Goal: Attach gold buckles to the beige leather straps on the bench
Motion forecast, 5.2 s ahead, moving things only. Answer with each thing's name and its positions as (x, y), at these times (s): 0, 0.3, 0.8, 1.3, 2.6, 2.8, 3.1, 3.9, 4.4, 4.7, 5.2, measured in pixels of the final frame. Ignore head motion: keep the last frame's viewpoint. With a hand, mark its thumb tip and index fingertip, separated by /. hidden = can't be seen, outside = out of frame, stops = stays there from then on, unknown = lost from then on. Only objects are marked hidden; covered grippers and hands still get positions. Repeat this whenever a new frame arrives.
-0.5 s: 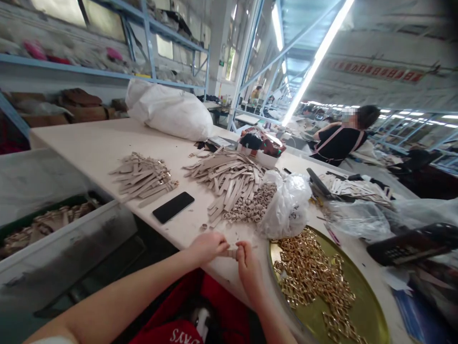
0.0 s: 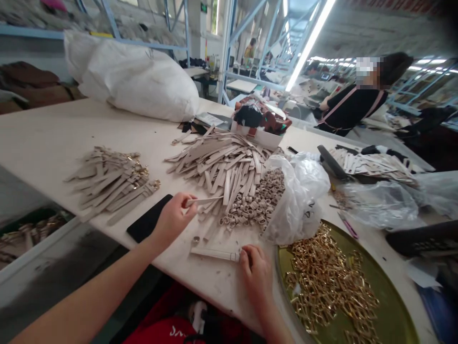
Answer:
beige leather strap: (204, 201) (209, 229) (176, 312) (200, 326) (206, 278) (207, 262) (213, 262) (227, 293) (203, 295) (209, 296) (218, 283)
gold buckle: hidden hidden hidden hidden hidden hidden hidden (247, 296) (216, 311) (223, 304) (207, 288)
small beige keeper loop: hidden (230, 229) (218, 267) (209, 315) (202, 279) hidden hidden hidden hidden hidden hidden
left hand: (197, 206)/(193, 207) (202, 227)/(194, 226) (202, 283)/(205, 256) (198, 335)/(190, 343) (208, 287)/(215, 274) (210, 266)/(211, 275) (214, 266)/(212, 280) (241, 310)/(235, 304) (218, 310)/(217, 305) (213, 310)/(215, 312) (215, 294)/(217, 295)
right hand: (245, 253)/(243, 251) (233, 234)/(232, 233) (222, 260)/(223, 264) (213, 315)/(209, 299) (209, 278)/(206, 278) (226, 270)/(222, 268) (303, 260)/(301, 260) (255, 299)/(257, 297) (220, 334)/(215, 334) (225, 305)/(225, 295) (218, 287)/(216, 286)

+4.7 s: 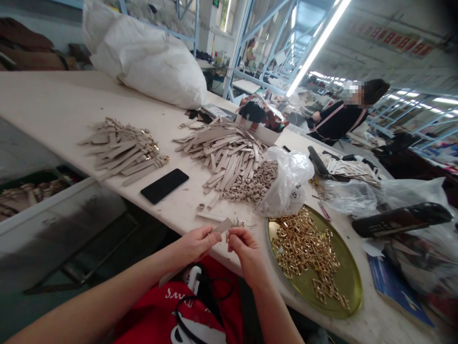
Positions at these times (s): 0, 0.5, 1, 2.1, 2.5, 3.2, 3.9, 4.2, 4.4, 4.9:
beige leather strap: (218, 231) (224, 224) (223, 224) (201, 229) (186, 200) (201, 217) (206, 260) (205, 253) (209, 248) (219, 236)
gold buckle: (228, 237) (214, 231) (217, 228) (196, 232) (196, 228) (196, 221) (214, 248) (224, 242) (227, 238) (233, 241)
small beige keeper loop: (201, 206) (201, 206) (201, 206) (201, 206) (204, 201) (212, 221) hidden hidden hidden hidden
left hand: (222, 237)/(221, 244) (221, 234)/(221, 237) (222, 231)/(217, 239) (206, 234)/(204, 234) (192, 204)/(190, 215) (204, 225)/(208, 221) (214, 251)/(205, 251) (211, 255)/(207, 252) (213, 252)/(210, 250) (221, 242)/(221, 243)
right hand: (230, 236)/(230, 232) (223, 229)/(221, 231) (228, 227)/(224, 231) (214, 227)/(208, 231) (201, 199)/(200, 202) (210, 218)/(210, 217) (214, 253)/(212, 256) (218, 242)/(224, 246) (219, 244)/(223, 237) (225, 238)/(224, 238)

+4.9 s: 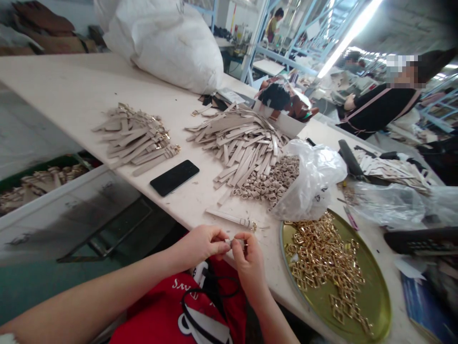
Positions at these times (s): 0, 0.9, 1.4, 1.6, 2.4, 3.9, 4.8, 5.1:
beige leather strap: (228, 243) (226, 251) (234, 235) (234, 212) (226, 210) stops
beige leather strap: hidden hidden hidden hidden (219, 181) (200, 221) (219, 232) (224, 250)
gold buckle: (244, 246) (242, 253) (247, 231) hidden hidden hidden (250, 215) (250, 215)
small beige keeper loop: hidden hidden hidden hidden hidden (232, 196) (227, 231) hidden
left hand: (230, 247)/(230, 247) (223, 255)/(218, 263) (233, 241)/(226, 244) (230, 204)/(228, 204) (213, 179)/(209, 179) (220, 203)/(218, 210) (226, 235)/(225, 247) (229, 255)/(234, 245)
right hand: (235, 241)/(234, 241) (232, 255)/(231, 252) (244, 234)/(239, 235) (252, 211)/(248, 214) (250, 212)/(247, 211) (234, 198)/(231, 196) (229, 231)/(227, 225) (242, 242)/(240, 239)

